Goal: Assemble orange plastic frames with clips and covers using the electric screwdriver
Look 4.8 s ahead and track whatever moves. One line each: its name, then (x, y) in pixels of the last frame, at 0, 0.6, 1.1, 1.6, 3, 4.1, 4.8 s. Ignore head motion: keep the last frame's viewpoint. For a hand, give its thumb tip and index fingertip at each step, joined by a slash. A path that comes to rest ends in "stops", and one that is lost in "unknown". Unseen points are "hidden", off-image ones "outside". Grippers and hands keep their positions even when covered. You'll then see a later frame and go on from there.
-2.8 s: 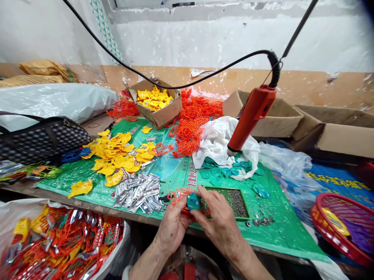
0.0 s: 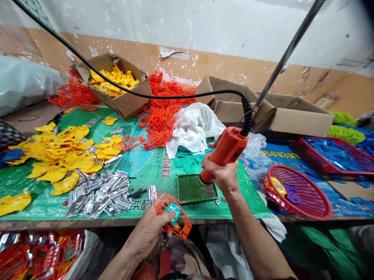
red electric screwdriver: (224, 154) (224, 156) (250, 162) (220, 180) (224, 185) (233, 162) (257, 168)
left hand: (178, 211)/(176, 208) (178, 212)/(176, 209) (178, 216)/(178, 209) (176, 216)/(177, 209) (179, 219)/(180, 221) (181, 216)/(180, 213) (174, 212)/(175, 203)
right hand: (202, 160)/(207, 152) (201, 162)/(208, 155) (213, 172)/(220, 149) (193, 191)/(201, 165) (187, 199)/(194, 170) (208, 165)/(217, 154) (219, 174)/(230, 151)

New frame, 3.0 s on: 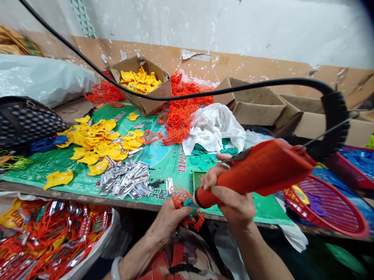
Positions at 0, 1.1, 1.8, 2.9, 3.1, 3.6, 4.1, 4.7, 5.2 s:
red electric screwdriver: (254, 173) (255, 159) (288, 160) (277, 169) (278, 170) (281, 171) (280, 174) (279, 176) (273, 186)
left hand: (195, 209)/(195, 212) (197, 207)/(196, 205) (191, 202)/(191, 195) (193, 203)/(193, 196) (193, 205)/(194, 199) (192, 207)/(193, 199) (192, 207)/(192, 200) (193, 207)/(193, 201) (192, 206)/(193, 204)
right hand: (211, 187)/(218, 163) (227, 162)/(237, 152) (242, 168)/(254, 148) (236, 182)/(242, 151) (240, 184)/(244, 152) (240, 185)/(247, 154) (237, 187)/(243, 159) (231, 187)/(241, 159) (219, 192)/(230, 169)

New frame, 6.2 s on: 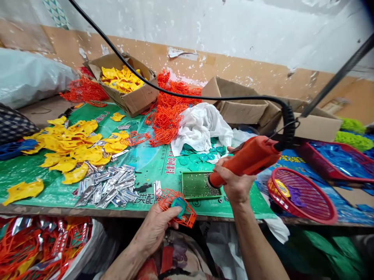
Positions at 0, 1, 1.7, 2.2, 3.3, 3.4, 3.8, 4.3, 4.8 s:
red electric screwdriver: (244, 161) (241, 162) (259, 175) (252, 172) (250, 185) (250, 178) (239, 164) (226, 159) (223, 151)
orange plastic frame: (177, 208) (175, 208) (173, 207) (173, 206) (173, 208) (173, 209) (172, 212) (154, 246) outside
teal plastic cover: (179, 206) (176, 206) (175, 203) (175, 204) (175, 205) (176, 205) (171, 209) (155, 245) outside
left hand: (183, 207)/(184, 202) (181, 204)/(181, 198) (179, 203)/(180, 198) (179, 203)/(179, 198) (181, 203)/(181, 204) (179, 203)/(180, 203) (162, 194)/(172, 199) (154, 238)/(161, 233) outside/(143, 261)
right hand: (217, 165)/(230, 152) (215, 165)/(228, 154) (219, 192)/(226, 160) (209, 191)/(214, 167) (197, 203)/(206, 171) (202, 199)/(212, 167) (204, 177)/(216, 158) (202, 170)/(209, 165) (203, 159)/(215, 154)

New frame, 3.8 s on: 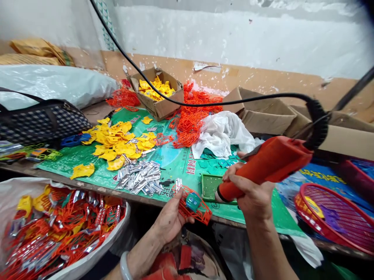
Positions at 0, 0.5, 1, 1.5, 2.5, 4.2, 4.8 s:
red electric screwdriver: (264, 168) (249, 163) (246, 155) (246, 124) stops
orange plastic frame: (193, 205) (180, 229) (166, 257) (157, 235) hidden (181, 205) (188, 210)
teal plastic cover: (193, 202) (182, 228) (167, 258) (156, 233) hidden hidden hidden
yellow plastic cover: hidden hidden hidden hidden (146, 146) hidden (209, 212)
left hand: (186, 188)/(194, 195) (182, 220)/(186, 220) (166, 248)/(173, 238) (152, 223)/(160, 217) unknown
right hand: (231, 174)/(242, 158) (228, 168)/(234, 165) (229, 159)/(239, 156) (210, 159)/(233, 140) (147, 148)/(148, 146) unknown

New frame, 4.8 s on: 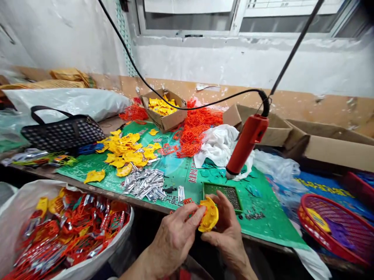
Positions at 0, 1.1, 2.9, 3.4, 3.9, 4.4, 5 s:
orange plastic frame: (189, 212) (183, 210) hidden (181, 265) (181, 260) (186, 260) (182, 262)
yellow plastic cover: (208, 215) (204, 217) hidden (190, 221) stops
left hand: (190, 224)/(206, 209) (194, 230)/(206, 215) unknown
right hand: (202, 236)/(217, 196) (197, 238)/(206, 202) unknown

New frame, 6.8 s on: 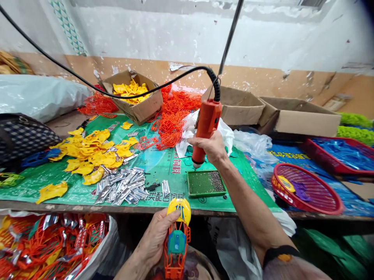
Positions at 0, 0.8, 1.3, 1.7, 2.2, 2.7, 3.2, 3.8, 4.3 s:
red electric screwdriver: (206, 131) (221, 140) (221, 141) (221, 141) (220, 142) (245, 145) (242, 167) (232, 170) (228, 173)
orange plastic frame: (176, 247) (183, 243) (185, 243) (185, 243) (186, 246) (185, 249) (184, 248) (183, 249) (182, 252)
teal plastic cover: (177, 242) (184, 238) (185, 239) (186, 240) (186, 243) (187, 243) (185, 242) (185, 242) (183, 245)
yellow plastic cover: (179, 211) (185, 209) (186, 209) (187, 210) (188, 213) (187, 212) (184, 212) stops
left hand: (183, 210)/(188, 211) (189, 207)/(191, 212) (190, 208)/(193, 213) (191, 208)/(194, 212) (192, 210)/(195, 215) (191, 210)/(195, 215) (188, 210)/(191, 216) (189, 211)/(191, 217) (188, 212)/(189, 218)
right hand: (189, 138)/(196, 132) (204, 146)/(210, 145) (205, 147)/(211, 146) (205, 147)/(211, 146) (204, 148)/(211, 147) (214, 157)/(217, 157) (202, 183)/(209, 159) (196, 185)/(200, 176) (192, 189)/(201, 175)

